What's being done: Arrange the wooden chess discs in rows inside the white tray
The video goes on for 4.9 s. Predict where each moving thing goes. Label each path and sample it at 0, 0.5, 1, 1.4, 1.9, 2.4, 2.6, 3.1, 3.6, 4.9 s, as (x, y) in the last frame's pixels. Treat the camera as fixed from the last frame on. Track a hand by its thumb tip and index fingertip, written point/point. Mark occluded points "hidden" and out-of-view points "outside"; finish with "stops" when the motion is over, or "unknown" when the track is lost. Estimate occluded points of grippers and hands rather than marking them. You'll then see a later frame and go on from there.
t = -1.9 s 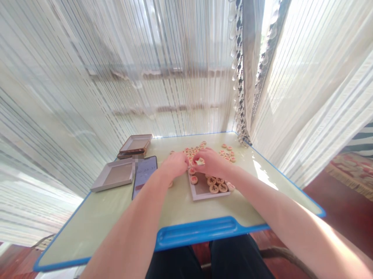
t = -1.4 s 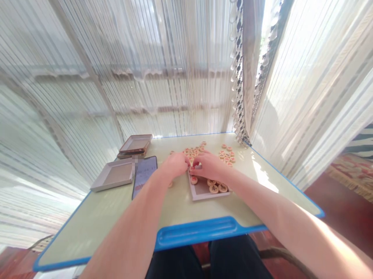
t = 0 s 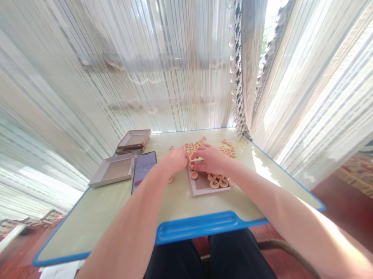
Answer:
left hand: (183, 162)/(188, 166) (183, 162)/(188, 166) (183, 163)/(189, 166) (183, 162)/(189, 166) (182, 163)/(188, 166) (181, 156)/(189, 156) (185, 153)/(192, 153) (188, 156)/(196, 152) (188, 158)/(195, 155) (194, 154)/(197, 153)
right hand: (194, 168)/(192, 162) (192, 167)/(192, 168) (195, 175)/(193, 172) (194, 175)/(193, 175) (195, 164)/(193, 163) (210, 149)/(209, 149) (226, 145)/(226, 147) (224, 148)/(222, 151) (220, 153)/(215, 154) (215, 149)/(214, 148)

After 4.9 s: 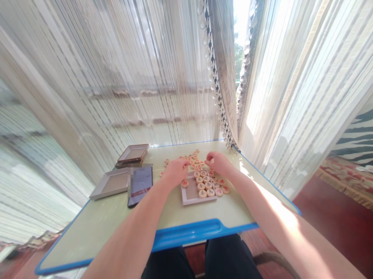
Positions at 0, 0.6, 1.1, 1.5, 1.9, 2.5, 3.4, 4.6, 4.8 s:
round wooden chess disc: (207, 162) (192, 163) (191, 163) (192, 163) (192, 162) (185, 181) stops
left hand: (187, 166)/(190, 165) (193, 160)/(194, 166) (190, 160)/(192, 169) (192, 161)/(192, 166) (190, 161)/(191, 167) (181, 163)/(181, 169) (180, 162)/(180, 168) (170, 167)/(175, 160) (162, 159)/(168, 152)
right hand: (206, 161)/(206, 160) (196, 166)/(191, 159) (192, 168)/(190, 163) (192, 165)/(192, 161) (191, 166)/(191, 163) (184, 185)/(182, 183) (186, 185)/(184, 184) (211, 162)/(207, 161) (212, 160)/(207, 161)

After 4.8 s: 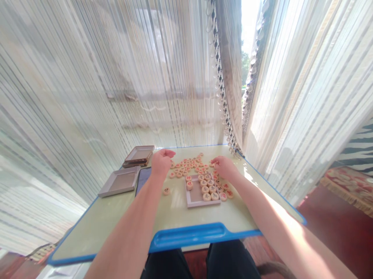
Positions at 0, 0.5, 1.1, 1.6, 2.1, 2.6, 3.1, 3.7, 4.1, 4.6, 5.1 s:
round wooden chess disc: hidden hidden hidden hidden hidden (212, 166) (209, 165) (195, 188) (191, 196) stops
left hand: (168, 161)/(174, 154) (180, 166)/(182, 163) (186, 166)/(187, 165) (185, 169)/(189, 168) (184, 171)/(190, 168) (185, 172)/(192, 171) (186, 171)/(188, 174) (185, 177)/(182, 181) (184, 177)/(181, 179) (184, 178)/(183, 181) (184, 178)/(184, 182)
right hand: (217, 164)/(211, 164) (225, 170)/(226, 171) (220, 170)/(216, 168) (220, 177)/(216, 171) (215, 168)/(212, 167) (215, 169)/(210, 169) (209, 166)/(210, 166) (198, 193)/(192, 190) (191, 200)/(190, 198) (189, 200)/(191, 200) (191, 200)/(192, 201)

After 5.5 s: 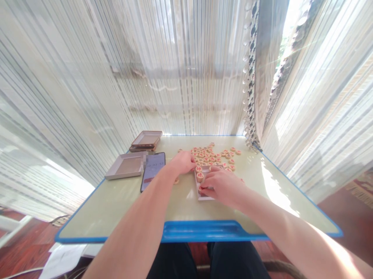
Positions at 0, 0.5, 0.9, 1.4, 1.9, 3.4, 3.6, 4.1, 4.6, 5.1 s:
left hand: (194, 167)/(192, 171) (193, 167)/(192, 171) (194, 167)/(192, 171) (193, 167)/(192, 171) (193, 167)/(192, 172) (192, 163)/(191, 169) (191, 162)/(191, 167) (190, 162)/(190, 168) (191, 158)/(192, 161) (192, 156)/(193, 160)
right hand: (200, 190)/(203, 194) (201, 188)/(203, 188) (200, 187)/(202, 188) (206, 180)/(211, 185) (202, 182)/(207, 184) (228, 157)/(221, 157) (231, 155)/(222, 150) (230, 157)/(224, 158) (228, 158)/(222, 159) (223, 159)/(220, 158)

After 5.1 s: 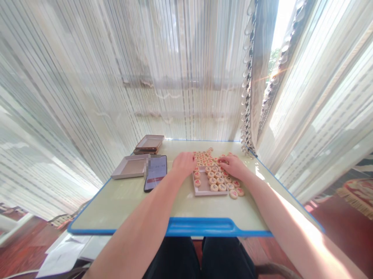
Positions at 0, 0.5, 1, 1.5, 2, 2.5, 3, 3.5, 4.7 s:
round wooden chess disc: (220, 162) (220, 163) (207, 174) (202, 187) (207, 166) (204, 165) (204, 170) (197, 179) (197, 181)
left hand: (191, 160)/(192, 163) (191, 159)/(190, 162) (189, 160)/(189, 164) (193, 161)/(192, 166) (205, 169)/(203, 173) (204, 166)/(202, 171) (198, 162)/(196, 166) (197, 160)/(195, 166) (192, 156)/(193, 160)
right hand: (219, 163)/(217, 163) (219, 161)/(220, 162) (207, 172)/(204, 172) (201, 183)/(203, 189) (208, 164)/(208, 166) (207, 168)/(204, 164) (203, 174)/(202, 171) (197, 184)/(196, 180) (199, 184)/(197, 182)

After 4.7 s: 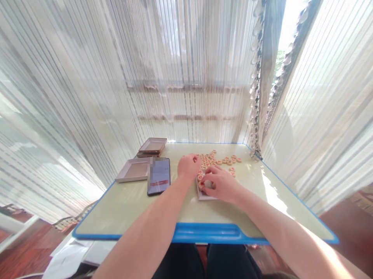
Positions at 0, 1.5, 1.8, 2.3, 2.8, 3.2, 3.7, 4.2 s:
round wooden chess disc: hidden hidden hidden (229, 165) (221, 168) (209, 171) (212, 169) (211, 177)
left hand: (196, 159)/(197, 163) (195, 159)/(192, 168) (195, 161)/(194, 170) (197, 163)/(196, 171) (198, 164)/(196, 173) (200, 167)/(201, 172) (207, 168)/(207, 173) (201, 165)/(199, 175)
right hand: (204, 187)/(201, 185) (229, 165)/(224, 167) (230, 165)/(225, 167) (229, 167)/(226, 164) (221, 169)/(219, 168) (212, 173)/(211, 171) (212, 173)/(211, 166) (213, 183)/(209, 177)

